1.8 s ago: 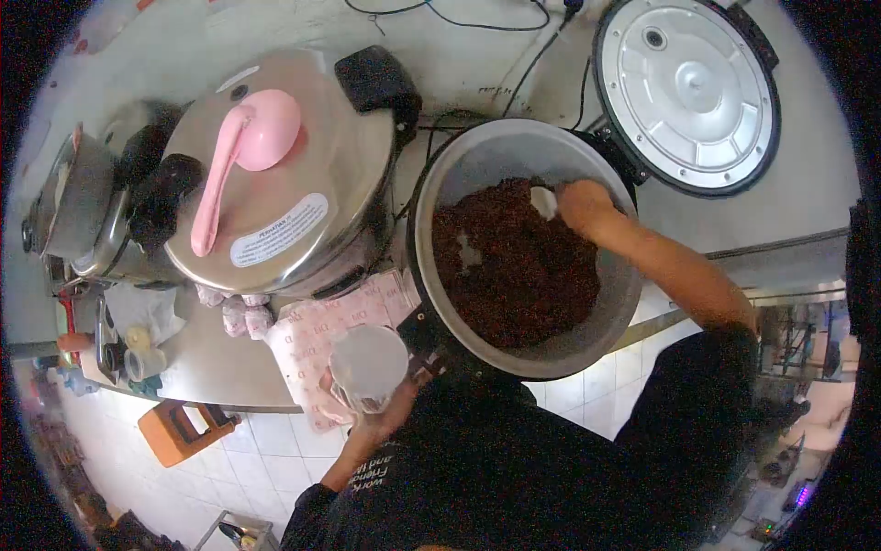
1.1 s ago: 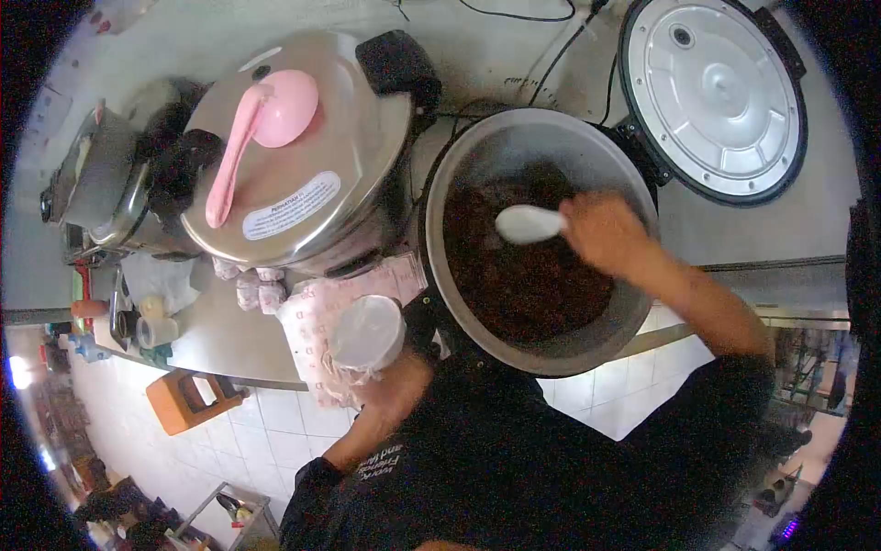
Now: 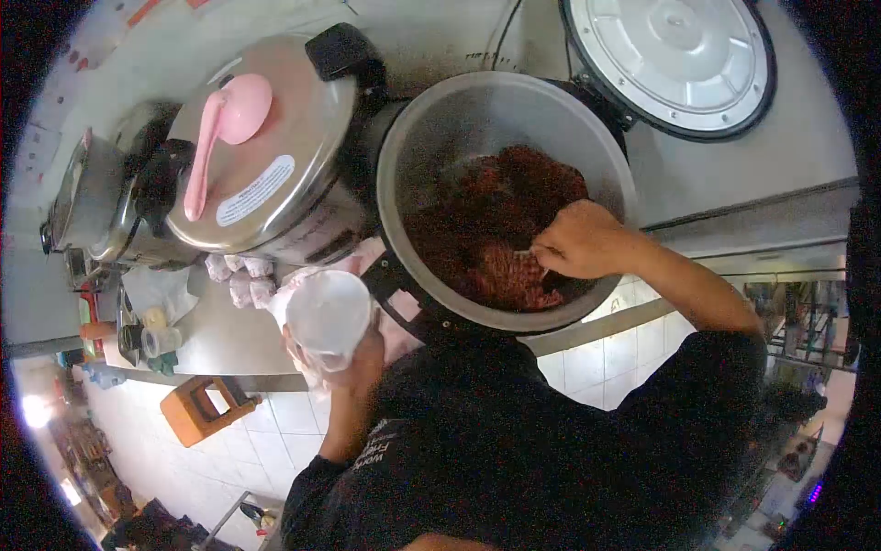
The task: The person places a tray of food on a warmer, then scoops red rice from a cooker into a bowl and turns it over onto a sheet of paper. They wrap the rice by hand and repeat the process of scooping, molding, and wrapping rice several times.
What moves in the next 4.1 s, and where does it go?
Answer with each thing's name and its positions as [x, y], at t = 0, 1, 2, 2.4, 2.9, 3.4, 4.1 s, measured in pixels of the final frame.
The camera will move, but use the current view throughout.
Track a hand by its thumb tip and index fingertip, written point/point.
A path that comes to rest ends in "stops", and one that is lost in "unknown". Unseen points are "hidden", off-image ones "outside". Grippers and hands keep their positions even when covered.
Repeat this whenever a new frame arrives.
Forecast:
white rice paddle: [523, 262] [588, 113] [570, 121] [547, 192] [518, 268] [579, 144] [566, 145]
small white bowl: [330, 314] [507, 168] [533, 198] [419, 229] [414, 219] [488, 224] [514, 233]
clear plastic liner: [325, 331] [500, 178] [509, 222] [408, 255] [408, 244] [476, 239] [507, 259]
molded red rice portion: hidden [495, 126] [507, 179] [430, 192] [422, 180] [475, 179] [508, 184]
left hand: [317, 322]/[320, 280] [462, 116]/[505, 128] [486, 128]/[535, 149] [369, 166]/[426, 154] [361, 168]/[411, 150] [424, 173]/[476, 170] [451, 165]/[510, 167]
right hand: [542, 258]/[555, 256] [647, 180]/[634, 170] [628, 157]/[633, 172] [475, 208]/[480, 202] [538, 277]/[570, 262] [622, 210]/[627, 217] [626, 196]/[631, 217]

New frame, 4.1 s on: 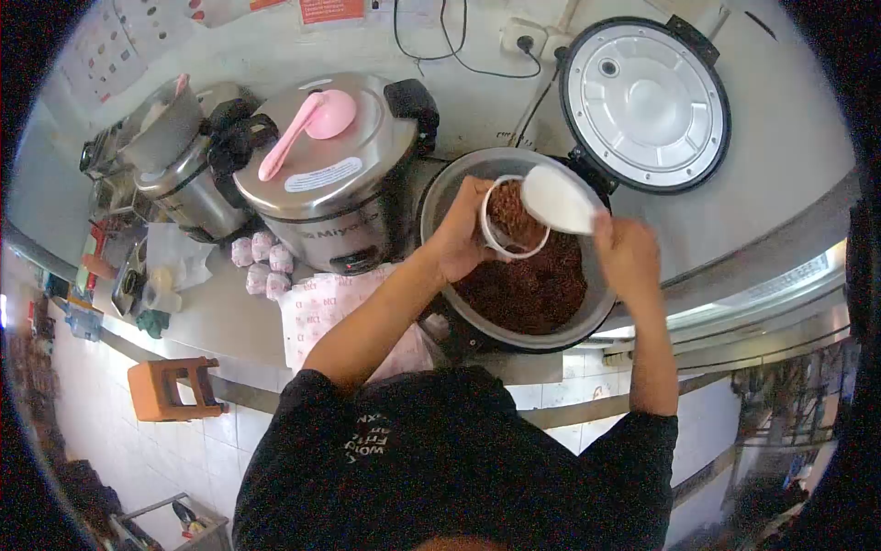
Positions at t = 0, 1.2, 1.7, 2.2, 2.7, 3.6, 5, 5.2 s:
white rice paddle: [562, 201] [534, 284] stops
small white bowl: [513, 218] [406, 264] [327, 367] [330, 334] [461, 374] [525, 369] stops
clear plastic liner: [507, 242] [420, 307] [348, 386] [330, 337] [451, 359] [501, 357] stops
molded red rice portion: [513, 215] [422, 255] [343, 362] [345, 348] [346, 337] stops
left hand: [478, 180]/[516, 191] [359, 244]/[406, 231] [298, 346]/[309, 334] [309, 382]/[313, 371] [312, 377]/[315, 366] [342, 377]/[330, 335] [311, 379]/[316, 363] [307, 366]/[311, 360]
right hand: [596, 215]/[603, 242] [455, 349]/[449, 331] [353, 340]/[324, 342] [325, 345]/[327, 319] [442, 366]/[473, 367] [552, 362]/[580, 346] [382, 359]/[383, 351] [369, 362]/[371, 350]

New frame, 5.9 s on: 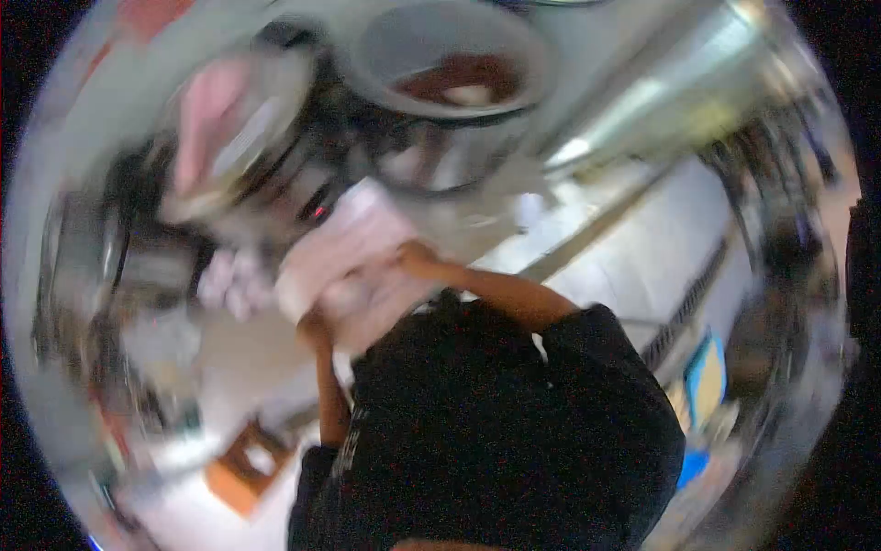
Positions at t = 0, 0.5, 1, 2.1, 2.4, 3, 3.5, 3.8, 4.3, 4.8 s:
small white bowl: [530, 211] [530, 211] [530, 211] [530, 211] [530, 211] [530, 211] [530, 211] [530, 204] [505, 203] [413, 215]
clear plastic liner: [497, 213] [497, 213] [497, 213] [497, 213] [497, 213] [497, 213] [494, 212] [492, 211] [481, 208] [428, 188]
pink printed wrapping paper: [355, 273] [349, 278] [364, 290] [355, 271] [336, 280] [299, 323] [224, 315] stops
left hand: [329, 309]/[318, 304] [370, 308]/[358, 286] [366, 302]/[359, 284] [365, 305]/[329, 272] [359, 293]/[333, 276] [293, 329]/[265, 313] [211, 311]/[208, 312] [208, 307]/[203, 307] [352, 281]/[345, 268] [428, 224]/[379, 187]
right hand: [389, 267]/[387, 255] [358, 253]/[357, 241] [385, 291]/[374, 285] [355, 265]/[357, 261] [313, 290]/[317, 272] [267, 282]/[276, 282] [346, 267]/[345, 236] [492, 218]/[512, 193] [504, 197]/[509, 187] [440, 190]/[400, 199]

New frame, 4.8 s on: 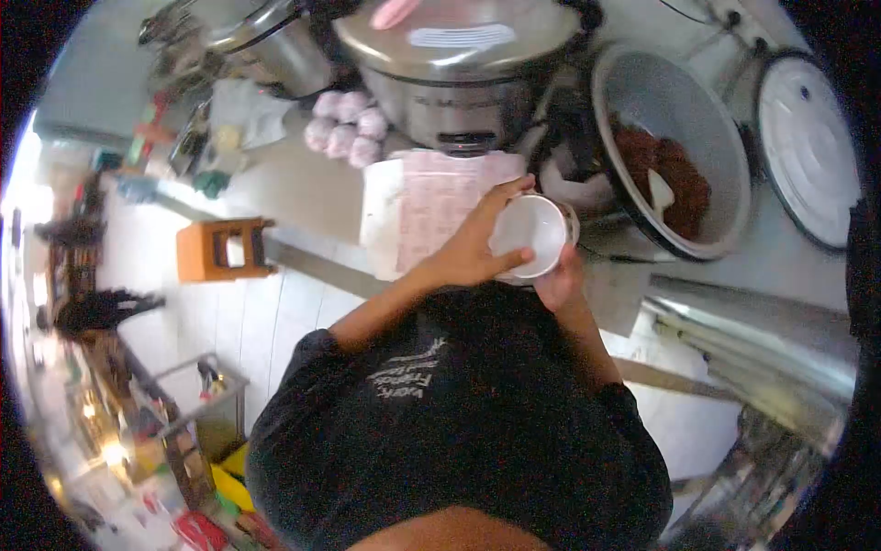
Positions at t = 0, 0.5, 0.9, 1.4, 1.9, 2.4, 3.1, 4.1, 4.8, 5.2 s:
white rice paddle: [659, 193] [659, 193] [659, 193] [659, 193] [659, 193] [659, 193] [663, 192] [626, 201] [672, 194] [709, 126]
small white bowl: [530, 236] [495, 234] [506, 236] [448, 218] [425, 203] [439, 189] [474, 182] [532, 140] [632, 67] [707, 95]
clear plastic liner: [562, 227] [555, 213] [541, 265] [528, 224] [584, 243] [536, 233] [562, 260] stops
molded red rice portion: hidden hidden hidden hidden hidden hidden hidden hidden [662, 166] [714, 77]
left hand: [532, 259]/[530, 189] [487, 275]/[472, 252] [479, 280]/[466, 242] [451, 258]/[430, 189] [398, 222]/[437, 170] [404, 174]/[449, 166] [471, 188]/[466, 168] [496, 109]/[531, 110] [582, 25]/[611, 48] [690, 54]/[700, 74]
right hand: [568, 242]/[534, 211] [553, 219]/[540, 207] [529, 251]/[546, 222] [552, 229]/[543, 224] [622, 265]/[628, 251] [532, 252]/[536, 230] [689, 177]/[696, 178] [643, 179]/[653, 183] [699, 176]/[690, 184] [729, 155]/[730, 135]

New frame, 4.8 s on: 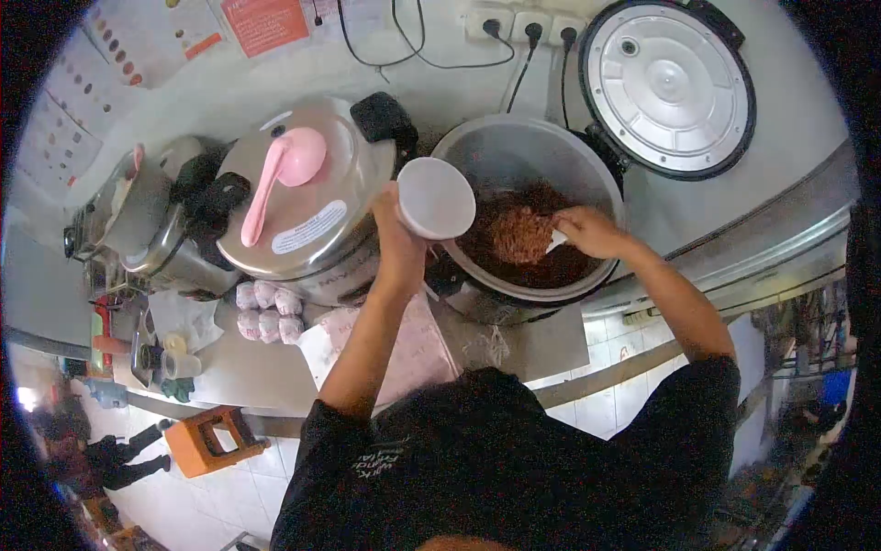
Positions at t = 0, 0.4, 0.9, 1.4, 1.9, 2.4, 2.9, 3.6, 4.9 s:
white rice paddle: [551, 238] [550, 164] [545, 162] [488, 244] [504, 271] [547, 225] [556, 158] [549, 154] [520, 243]
small white bowl: [435, 198] [519, 158] [520, 165] [431, 195] [428, 211] [443, 204] [493, 175] [512, 190] [389, 354]
molded red rice portion: [520, 234] [518, 133] [515, 162] [429, 201] [425, 214] [440, 201] [498, 164] [516, 176] hidden
left hand: [381, 187]/[419, 180] [489, 132]/[510, 137] [493, 124]/[530, 141] [386, 161]/[424, 158] [385, 188]/[426, 180] [406, 184]/[448, 180] [460, 155]/[492, 155] [499, 162]/[525, 170] [304, 360]/[306, 355]
right hand: [556, 222]/[554, 230] [566, 194]/[561, 173] [585, 160]/[588, 171] [504, 226]/[508, 223] [516, 262]/[534, 251] [570, 219]/[571, 236] [587, 209]/[583, 193] [576, 194]/[580, 212] [379, 369]/[376, 339]

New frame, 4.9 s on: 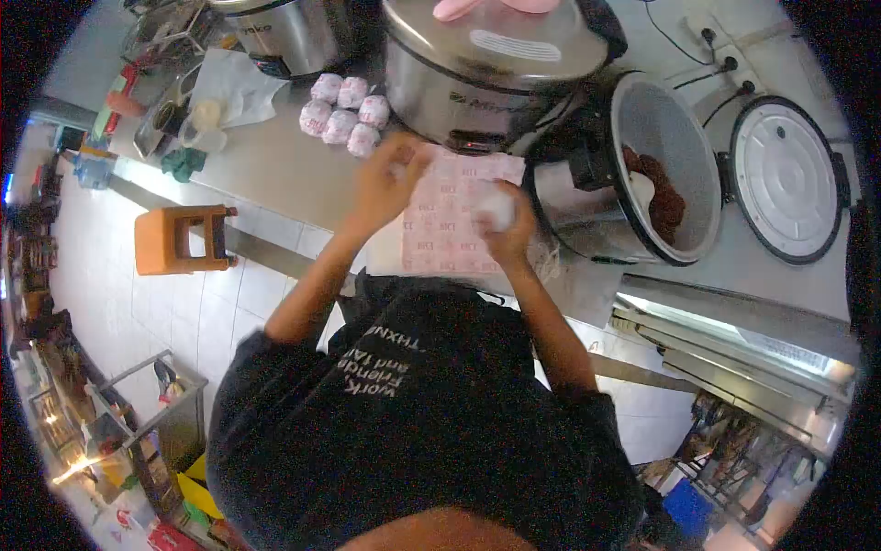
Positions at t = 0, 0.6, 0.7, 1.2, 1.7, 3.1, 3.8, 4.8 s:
small white bowl: [494, 209] [534, 212] [545, 226] [553, 265] stops
left hand: [430, 161]/[429, 159] [413, 258]/[417, 245] [414, 254]/[416, 244] [417, 255]/[418, 249] [423, 236]/[427, 222] [431, 229]/[438, 213] [448, 241]/[464, 223] [451, 233]/[464, 221]
right hand: [484, 217]/[496, 186] [559, 204]/[531, 190] [572, 220]/[546, 204] [510, 261]/[521, 243] [488, 251]/[488, 243] [491, 203]/[500, 202] [488, 194]/[494, 185] [493, 199]/[502, 188]

